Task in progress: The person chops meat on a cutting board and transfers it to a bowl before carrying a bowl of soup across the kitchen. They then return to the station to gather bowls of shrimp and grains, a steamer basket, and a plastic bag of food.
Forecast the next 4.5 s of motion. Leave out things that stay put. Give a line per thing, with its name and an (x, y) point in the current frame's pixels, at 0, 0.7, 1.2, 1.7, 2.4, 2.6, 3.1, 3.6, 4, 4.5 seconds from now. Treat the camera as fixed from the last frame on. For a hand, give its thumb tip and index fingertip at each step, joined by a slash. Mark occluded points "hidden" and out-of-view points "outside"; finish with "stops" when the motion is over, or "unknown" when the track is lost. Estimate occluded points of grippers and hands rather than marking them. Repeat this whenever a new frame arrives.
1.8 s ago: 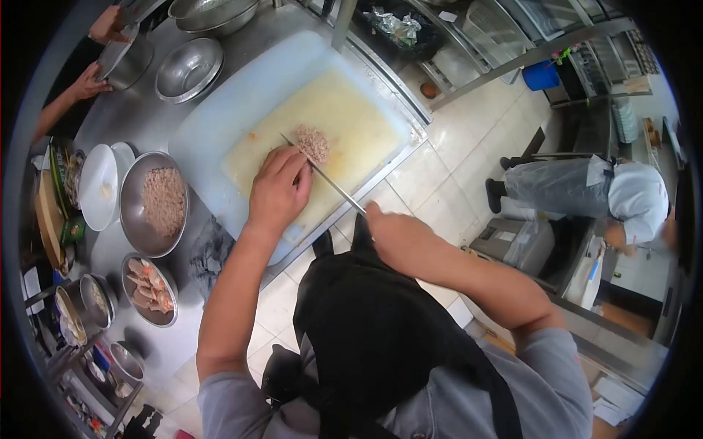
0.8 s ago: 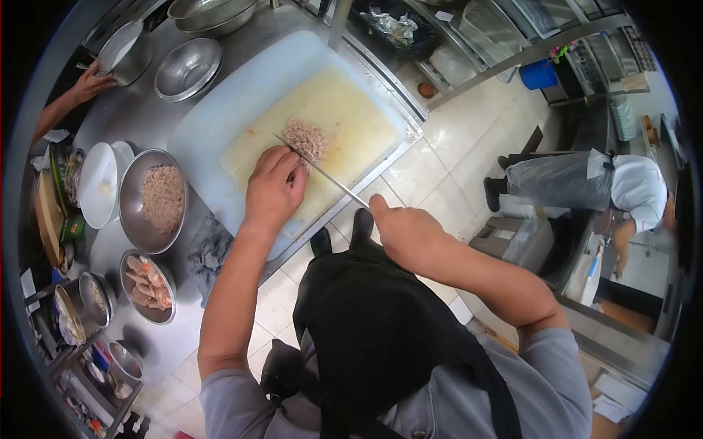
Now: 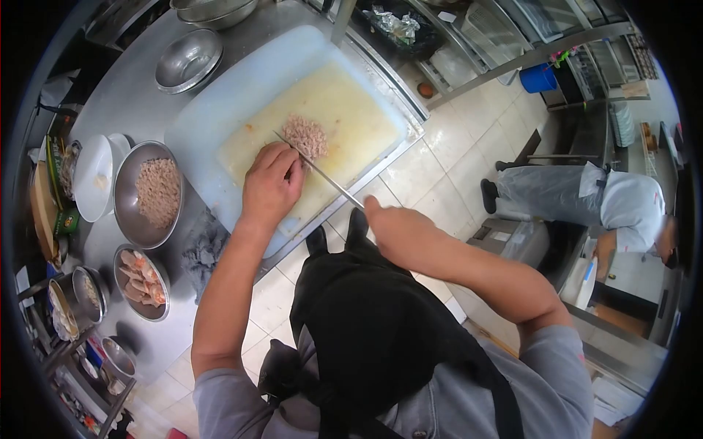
chef's knife with yellow handle: (342, 190) (342, 190) (338, 188) (320, 175) (325, 183) (347, 200) (319, 180) (348, 204) (333, 191) (320, 188)
left hand: (297, 162)/(295, 155) (295, 167)/(294, 159) (296, 165)/(293, 157) (295, 168)/(292, 162) (294, 171)/(292, 164) (292, 172)/(292, 164) (291, 173)/(289, 164) (289, 171)/(288, 163) (288, 176)/(287, 168) (289, 176)/(289, 168)
right hand: (390, 233)/(381, 215) (389, 231)/(384, 216) (380, 224)/(373, 208) (362, 217)/(355, 199) (365, 221)/(360, 208) (391, 240)/(386, 226) (361, 218)/(356, 202) (395, 245)/(390, 230) (375, 231)/(372, 214) (360, 226)/(354, 204)

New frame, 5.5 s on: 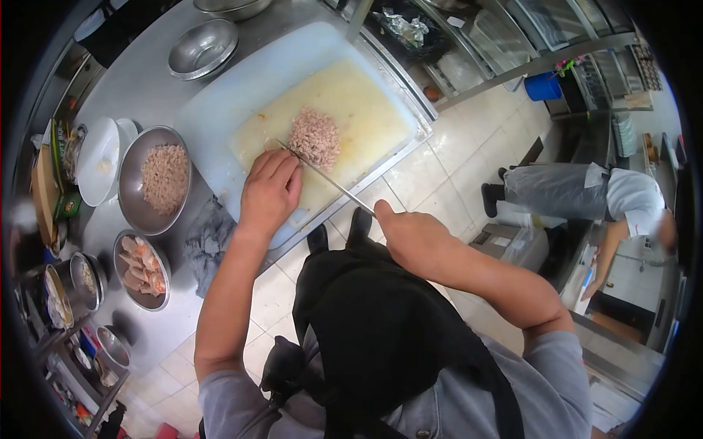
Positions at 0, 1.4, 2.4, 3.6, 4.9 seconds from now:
chef's knife with yellow handle: (351, 196) (335, 184) (341, 190) (318, 178) (316, 190)
left hand: (297, 170)/(296, 160) (295, 165)/(285, 145) (286, 162)/(286, 155) (282, 170)/(282, 164) (274, 174)/(276, 166)
right hand: (399, 237)/(392, 218) (373, 224)/(368, 202) (390, 228)/(381, 209) (366, 218)/(355, 198) (358, 226)/(350, 208)

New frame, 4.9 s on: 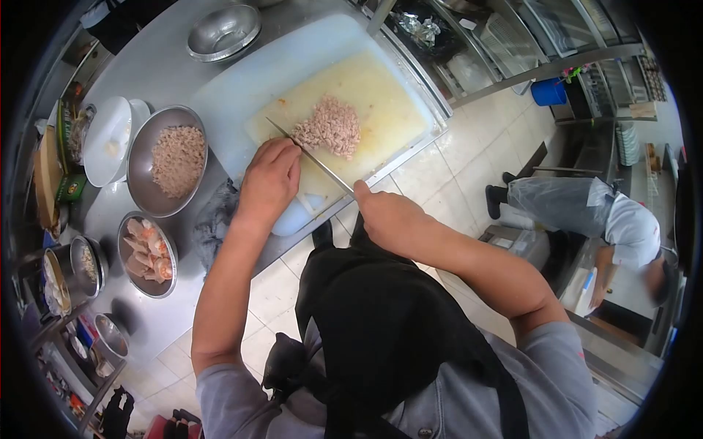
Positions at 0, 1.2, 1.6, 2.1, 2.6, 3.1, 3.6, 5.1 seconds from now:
chef's knife with yellow handle: (335, 177) (351, 176) (358, 188) (344, 180) (336, 175) (336, 175) (342, 185) (326, 184)
left hand: (294, 159)/(297, 150) (299, 155)/(300, 151) (301, 151)/(301, 149) (301, 154)/(301, 150) (299, 157)/(298, 151) (294, 160)/(294, 155) (292, 163)/(292, 157) (286, 168)/(284, 167)
right hand: (376, 214)/(369, 197) (384, 212)/(378, 191) (401, 226)/(395, 207) (387, 221)/(380, 201) (378, 212)/(369, 189) (380, 214)/(372, 195) (385, 221)/(377, 200) (373, 219)/(362, 201)

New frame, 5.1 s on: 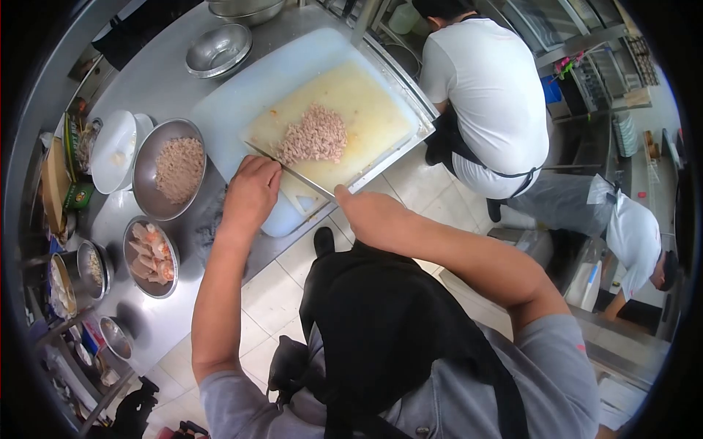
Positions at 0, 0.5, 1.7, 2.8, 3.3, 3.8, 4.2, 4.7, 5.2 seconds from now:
chef's knife with yellow handle: (315, 187) (316, 187) (394, 156) (384, 170) (380, 180) (241, 196) (273, 187) (413, 149) (380, 145)
pile of diced meat: (314, 136) (314, 136) (323, 138) (349, 117) (345, 121) (191, 202) hidden hidden hidden
left hand: (277, 173)/(276, 171) (277, 170)/(276, 167) (300, 163)/(285, 140) (338, 107)/(320, 98) (328, 115)/(321, 107) (153, 171)/(154, 169) (150, 174)/(152, 173) (263, 131)/(257, 118) (271, 122)/(276, 117)
right hand: (361, 218)/(350, 201) (361, 216)/(351, 200) (421, 187)/(413, 164) (404, 194)/(395, 180) (399, 210)/(387, 191) (274, 216)/(257, 191) (311, 202)/(295, 183) (429, 182)/(421, 166) (408, 170)/(392, 145)

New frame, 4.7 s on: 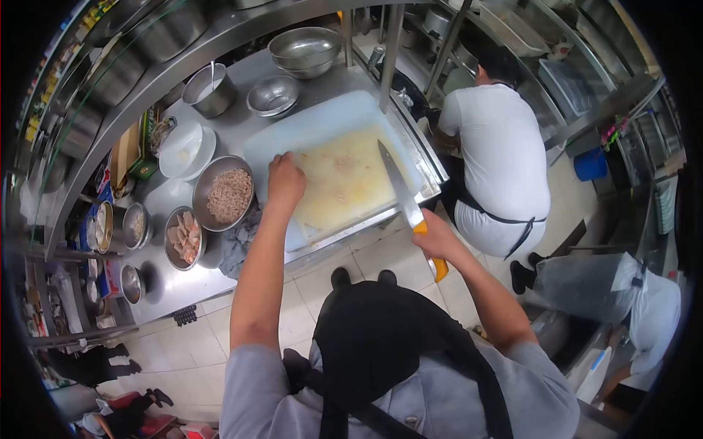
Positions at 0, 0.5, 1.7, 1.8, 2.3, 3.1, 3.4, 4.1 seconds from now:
chef's knife with yellow handle: (409, 204) (380, 196) (355, 218) (335, 215) (274, 218) (359, 215) (360, 233) (289, 199)
left hand: (292, 168)/(290, 157) (299, 162)/(305, 159) (313, 194)/(307, 182) (290, 191)/(281, 179) (227, 197)/(225, 190) (300, 192)/(307, 183) (312, 205)/(312, 196) (234, 206)/(226, 198)
right hand: (416, 236)/(415, 221) (397, 221)/(393, 199) (380, 241)/(374, 229) (363, 235)/(358, 222) (296, 236)/(296, 224) (383, 240)/(376, 228) (381, 255)/(372, 242) (313, 212)/(295, 201)

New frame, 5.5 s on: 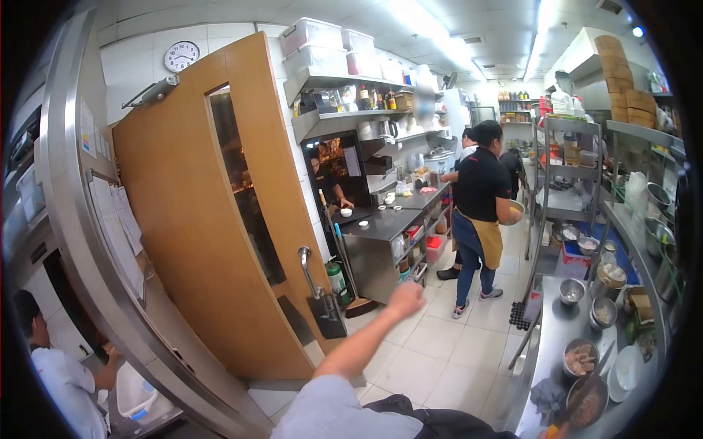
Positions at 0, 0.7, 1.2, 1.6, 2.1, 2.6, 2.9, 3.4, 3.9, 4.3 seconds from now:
chef's knife with yellow handle: (571, 408) outside outside outside outside outside outside outside outside outside
pink meat slices: hidden hidden hidden (590, 367) (581, 359) (593, 348) (601, 400) outside outside outside
left hand: (422, 297)/(418, 298) (523, 412)/(526, 409) (585, 357)/(590, 352) (588, 368)/(589, 366) (583, 357)/(584, 355) (600, 342)/(597, 346) (605, 393)/(609, 392) outside unknown
right hand: (546, 432)/(564, 423) outside outside outside outside outside outside outside outside outside

